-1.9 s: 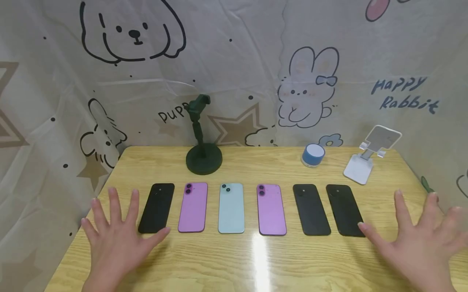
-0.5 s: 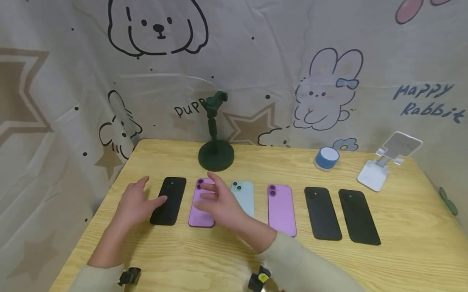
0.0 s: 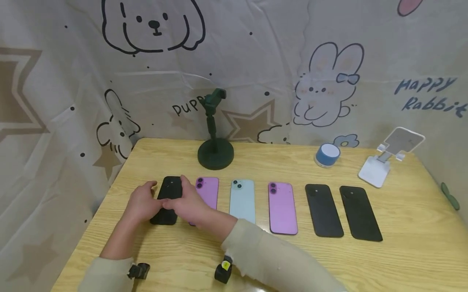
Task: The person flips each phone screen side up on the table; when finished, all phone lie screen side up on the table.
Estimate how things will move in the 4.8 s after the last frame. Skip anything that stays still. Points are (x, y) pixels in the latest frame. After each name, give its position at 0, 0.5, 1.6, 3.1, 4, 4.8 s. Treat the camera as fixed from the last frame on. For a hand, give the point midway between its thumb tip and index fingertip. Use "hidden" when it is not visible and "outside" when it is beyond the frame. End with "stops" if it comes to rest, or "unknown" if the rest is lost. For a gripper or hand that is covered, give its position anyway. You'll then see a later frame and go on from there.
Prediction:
black phone: (168, 198) (166, 197) (147, 194) (162, 192) (164, 196) (166, 188)
left hand: (163, 190) (160, 191) (143, 185) (153, 182) (156, 192) (172, 189)
right hand: (174, 186) (172, 187) (155, 187) (173, 188) (172, 194) (192, 191)

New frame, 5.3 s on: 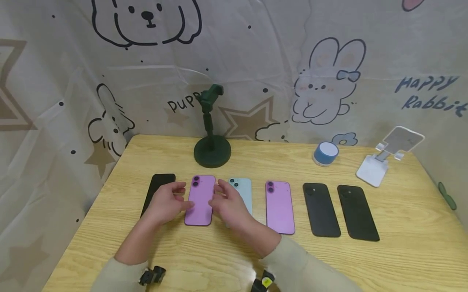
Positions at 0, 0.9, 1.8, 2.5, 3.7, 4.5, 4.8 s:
purple phone: (200, 200) (198, 199) (194, 191) (200, 188) (197, 196) (199, 200) (201, 194)
left hand: (190, 191) (191, 193) (188, 183) (191, 182) (185, 190) stops
right hand: (214, 188) (212, 192) (198, 191) (200, 179) (206, 190) (209, 193) (212, 193)

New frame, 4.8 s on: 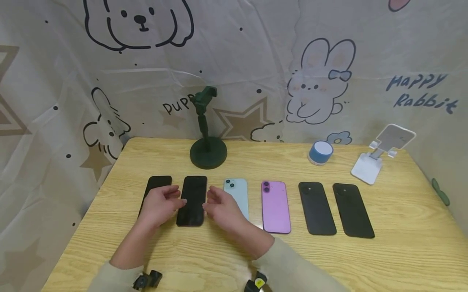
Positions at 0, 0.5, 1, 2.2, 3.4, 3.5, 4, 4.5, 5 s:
left hand: (183, 192) (213, 192) (224, 194) (228, 185) (228, 187) (227, 188) (224, 193) stops
right hand: (208, 194) (235, 191) (247, 189) (238, 189) (249, 187) (248, 188) (248, 191) (247, 193) (245, 195)

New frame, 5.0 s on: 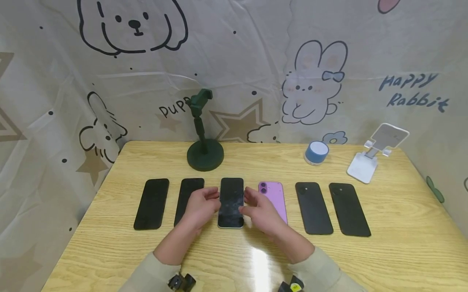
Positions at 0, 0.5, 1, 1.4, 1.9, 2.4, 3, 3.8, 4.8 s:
left hand: (218, 194) (227, 192) (255, 198) (261, 199) (262, 196) (264, 200) (268, 189) (269, 189) (263, 195)
right hand: (242, 196) (254, 193) (281, 192) (285, 193) (285, 197) (286, 196) (280, 196) (281, 188) (287, 194)

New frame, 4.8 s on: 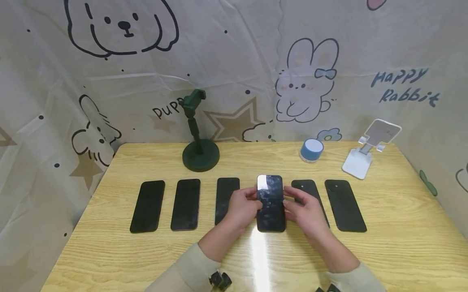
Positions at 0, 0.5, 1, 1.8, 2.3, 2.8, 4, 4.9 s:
dark grey phone: (311, 191) (311, 191) (311, 191) (311, 191) (315, 202) (316, 197) (316, 202) (311, 204)
left hand: (259, 194) (255, 192) (256, 191) (300, 198) (297, 199) (304, 198) (297, 197) (295, 199)
right hand: (283, 192) (280, 195) (281, 196) (317, 192) (319, 197) (314, 195) (321, 190) (317, 196)

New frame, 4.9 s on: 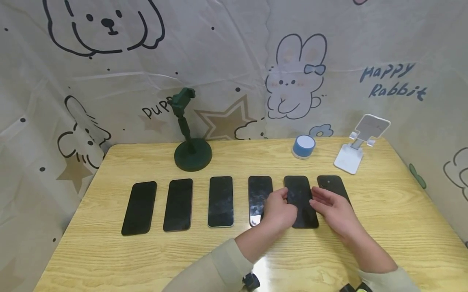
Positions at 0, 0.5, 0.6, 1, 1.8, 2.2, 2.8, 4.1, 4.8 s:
black phone: (334, 186) (334, 186) (334, 186) (334, 186) (349, 198) (353, 197) (361, 196) (342, 197) (340, 200)
left hand: (287, 196) (290, 194) (293, 192) (326, 194) (334, 196) (342, 197) (342, 195) (333, 195) (326, 195)
right hand: (309, 192) (311, 191) (317, 188) (347, 187) (348, 197) (350, 197) unknown

